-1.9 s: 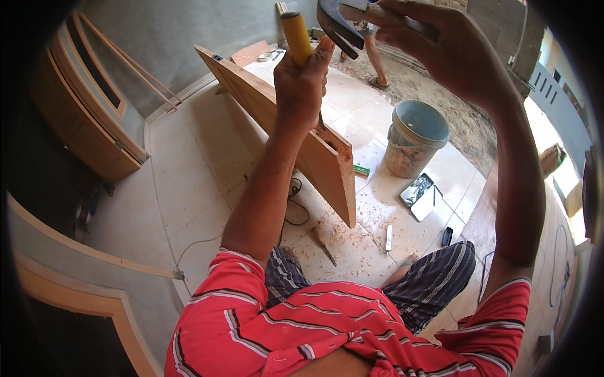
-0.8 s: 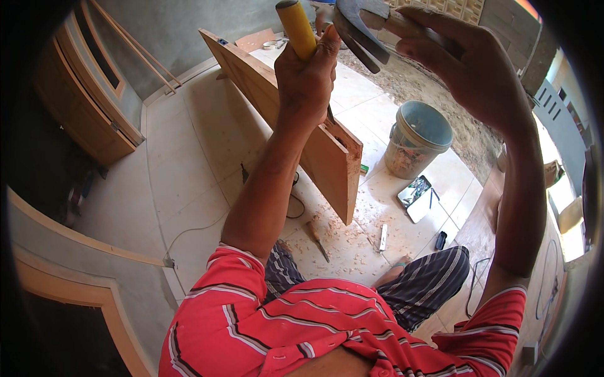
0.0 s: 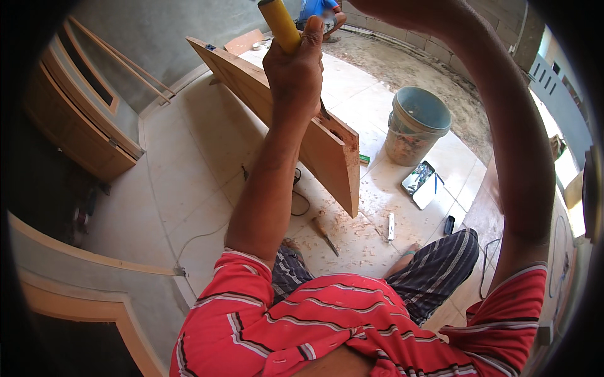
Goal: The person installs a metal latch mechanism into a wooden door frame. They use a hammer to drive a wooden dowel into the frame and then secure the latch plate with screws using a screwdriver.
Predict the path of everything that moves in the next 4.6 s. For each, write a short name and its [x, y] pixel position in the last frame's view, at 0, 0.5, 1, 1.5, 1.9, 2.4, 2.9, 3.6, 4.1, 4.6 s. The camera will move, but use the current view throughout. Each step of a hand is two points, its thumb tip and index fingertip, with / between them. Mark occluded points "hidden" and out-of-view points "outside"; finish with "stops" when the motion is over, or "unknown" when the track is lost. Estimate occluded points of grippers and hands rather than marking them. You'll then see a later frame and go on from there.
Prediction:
yellow-handled chisel: [297, 58] [312, 57] [305, 65] [275, 54] [272, 58] [260, 64] [274, 55] [267, 63] [273, 63] [275, 70]
claw hammer: outside outside outside [421, 26] [467, 153] [457, 159] outside outside [218, 6] [237, 14]
left hand: [321, 18]/[312, 44] [336, 19]/[326, 40] [324, 25]/[310, 43] [270, 8]/[272, 49] [265, 12]/[265, 46] [247, 27]/[258, 47] [279, 17]/[277, 39] [266, 26]/[267, 47] [272, 27]/[270, 49] [270, 32]/[271, 52]
right hand: outside outside outside [439, 51]/[423, 19] [463, 149]/[458, 138] [453, 157]/[450, 142] [349, 10]/outside outside [244, 4]/outside outside

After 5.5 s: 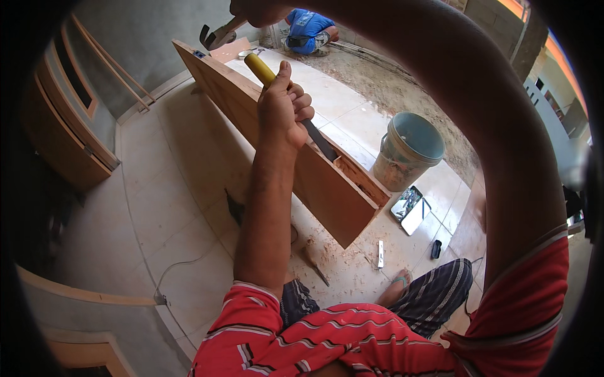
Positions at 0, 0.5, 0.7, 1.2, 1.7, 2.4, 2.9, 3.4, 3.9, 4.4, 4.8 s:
yellow-handled chisel: [292, 107] [291, 110] [288, 112] [292, 115] [272, 116] [286, 102] [432, 179] [287, 98] [286, 101] [299, 96] [293, 99]
claw hammer: [229, 27] [229, 44] [243, 38] [269, 19] [460, 172] [467, 178] [464, 171] [473, 180] [460, 178] [431, 104] [248, 12]
left hand: [285, 61]/[286, 83] [287, 65]/[283, 85] [285, 67]/[281, 89] [277, 64]/[285, 92] [241, 62]/[257, 93] [277, 49]/[281, 85] [455, 162]/[434, 186] [275, 26]/[278, 67] [286, 47]/[285, 74] [311, 48]/[297, 73] [304, 49]/[291, 78]
right hand: [260, 19]/[260, 17] [240, 48]/[254, 41] [259, 31]/[265, 24] [309, 21]/[303, 25] [448, 181]/[449, 169] [459, 177]/[456, 171] [457, 173]/[452, 166] [467, 173]/[464, 170] [453, 173]/[449, 171] [425, 113]/[420, 98] outside/[284, 2]

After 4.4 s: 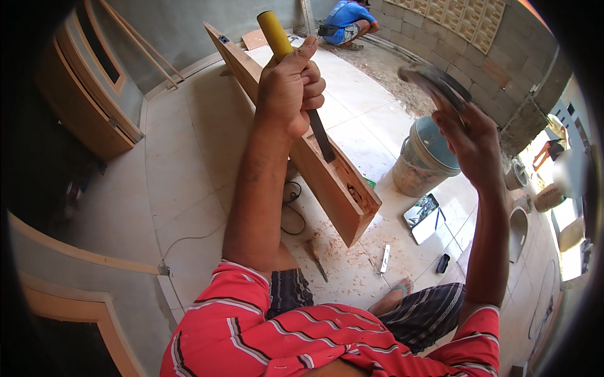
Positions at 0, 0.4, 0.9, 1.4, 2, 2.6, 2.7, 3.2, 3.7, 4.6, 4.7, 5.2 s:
yellow-handled chisel: [298, 87] [292, 89] [296, 97] [298, 95] [293, 102] [296, 109] [295, 109] [258, 105] [338, 197] [352, 212] [353, 210] [331, 196]
claw hammer: [447, 107] [249, 2] [262, 15] [260, 3] [265, 24] [259, 29] [250, 17] [461, 110] [468, 215] [464, 222] [462, 221] [462, 229]
left hand: [313, 37]/[298, 63] [305, 38]/[291, 68] [302, 48]/[291, 72] [305, 47]/[294, 69] [296, 53]/[288, 76] [299, 61]/[291, 80] [298, 60]/[291, 79] [214, 46]/[233, 77] [372, 206]/[353, 190] [356, 216]/[345, 210] [357, 213]/[347, 207] [339, 200]/[339, 186]
right hand: [439, 116]/[437, 99] outside [279, 5]/[293, 8] outside [260, 34]/[291, 13] [268, 35]/[296, 21] [279, 28]/[298, 20] [450, 127]/[448, 97] [463, 227]/[464, 212] [458, 230]/[461, 213] [456, 229]/[458, 213] [454, 224]/[458, 210]

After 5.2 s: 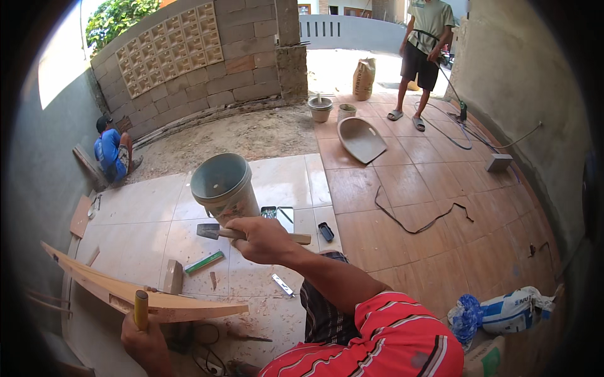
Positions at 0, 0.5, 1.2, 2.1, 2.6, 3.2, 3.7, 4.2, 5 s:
yellow-handled chisel: [142, 319] [213, 328] [197, 342] [130, 334] [120, 339] [123, 331] [129, 331] [127, 329] [135, 323]
claw hammer: [247, 235] [260, 231] [242, 239] [267, 291] [270, 314] [275, 316] stops
metal flush bolt latch: [283, 286] [283, 286] [283, 286] [283, 286] [283, 286] [281, 280] [245, 271] [182, 249] [113, 307]
left hand: [147, 316]/[140, 309] [228, 327]/[224, 309] [214, 338]/[211, 330] [125, 315]/[125, 312] [118, 324]/[118, 317] [131, 311]/[122, 308] [126, 317]/[125, 315] [121, 314]/[122, 311] [130, 306]/[116, 297]
right hand: [235, 241]/[230, 228] [246, 237]/[241, 223] [257, 239]/[253, 227] [275, 291]/[278, 287] [278, 319]/[279, 311] [284, 292]/[292, 284] [276, 283]/[281, 281] [198, 247]/[193, 238] [142, 300]/[129, 290]

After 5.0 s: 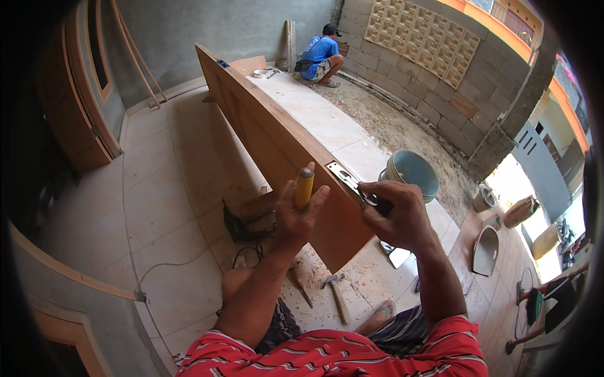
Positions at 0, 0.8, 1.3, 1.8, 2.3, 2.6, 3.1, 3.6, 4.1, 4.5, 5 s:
yellow-handled chisel: [302, 203] [312, 182] [309, 181] [309, 179] [305, 179] [308, 177] [308, 179] [310, 183] [334, 223] [333, 221] [333, 209]
metal flush bolt latch: [349, 183] [355, 193] [358, 191] [359, 196] [357, 197] [359, 195] [362, 195] [359, 192] [355, 190] [357, 190] [362, 202]
left hand: [326, 190]/[310, 165] [343, 168]/[313, 149] [333, 167]/[307, 150] [331, 165]/[311, 145] [327, 165]/[306, 149] [333, 165]/[310, 147] [332, 165]/[310, 147] [337, 163]/[313, 149] [380, 235]/[334, 197] [376, 234]/[332, 193] [373, 239]/[328, 161]
right hand: [371, 207]/[363, 186] [399, 210]/[390, 182] [376, 233]/[373, 214] [372, 219]/[353, 174] [368, 214]/[348, 179] [371, 213]/[359, 183] [372, 216]/[362, 191] [360, 198]/[359, 193] [357, 191]/[356, 190] [349, 189]/[345, 184] [359, 192]/[332, 176]

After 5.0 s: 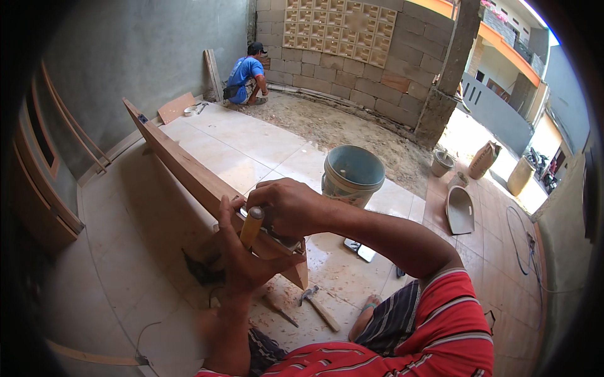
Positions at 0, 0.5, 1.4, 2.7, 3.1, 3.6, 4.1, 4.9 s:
yellow-handled chisel: [246, 243] [247, 240] [220, 216] [226, 221] [231, 217] stops
left hand: [301, 258]/[227, 199] [294, 251]/[226, 201] [231, 214]/[211, 192] [238, 212]/[225, 195] stops
right hand: [274, 216]/[243, 209] [269, 225]/[268, 219] [259, 215]/[250, 216] [258, 212]/[253, 211] [292, 236]/[270, 201] [311, 260]/[289, 234] [267, 215]/[252, 208] [273, 210]/[263, 211]

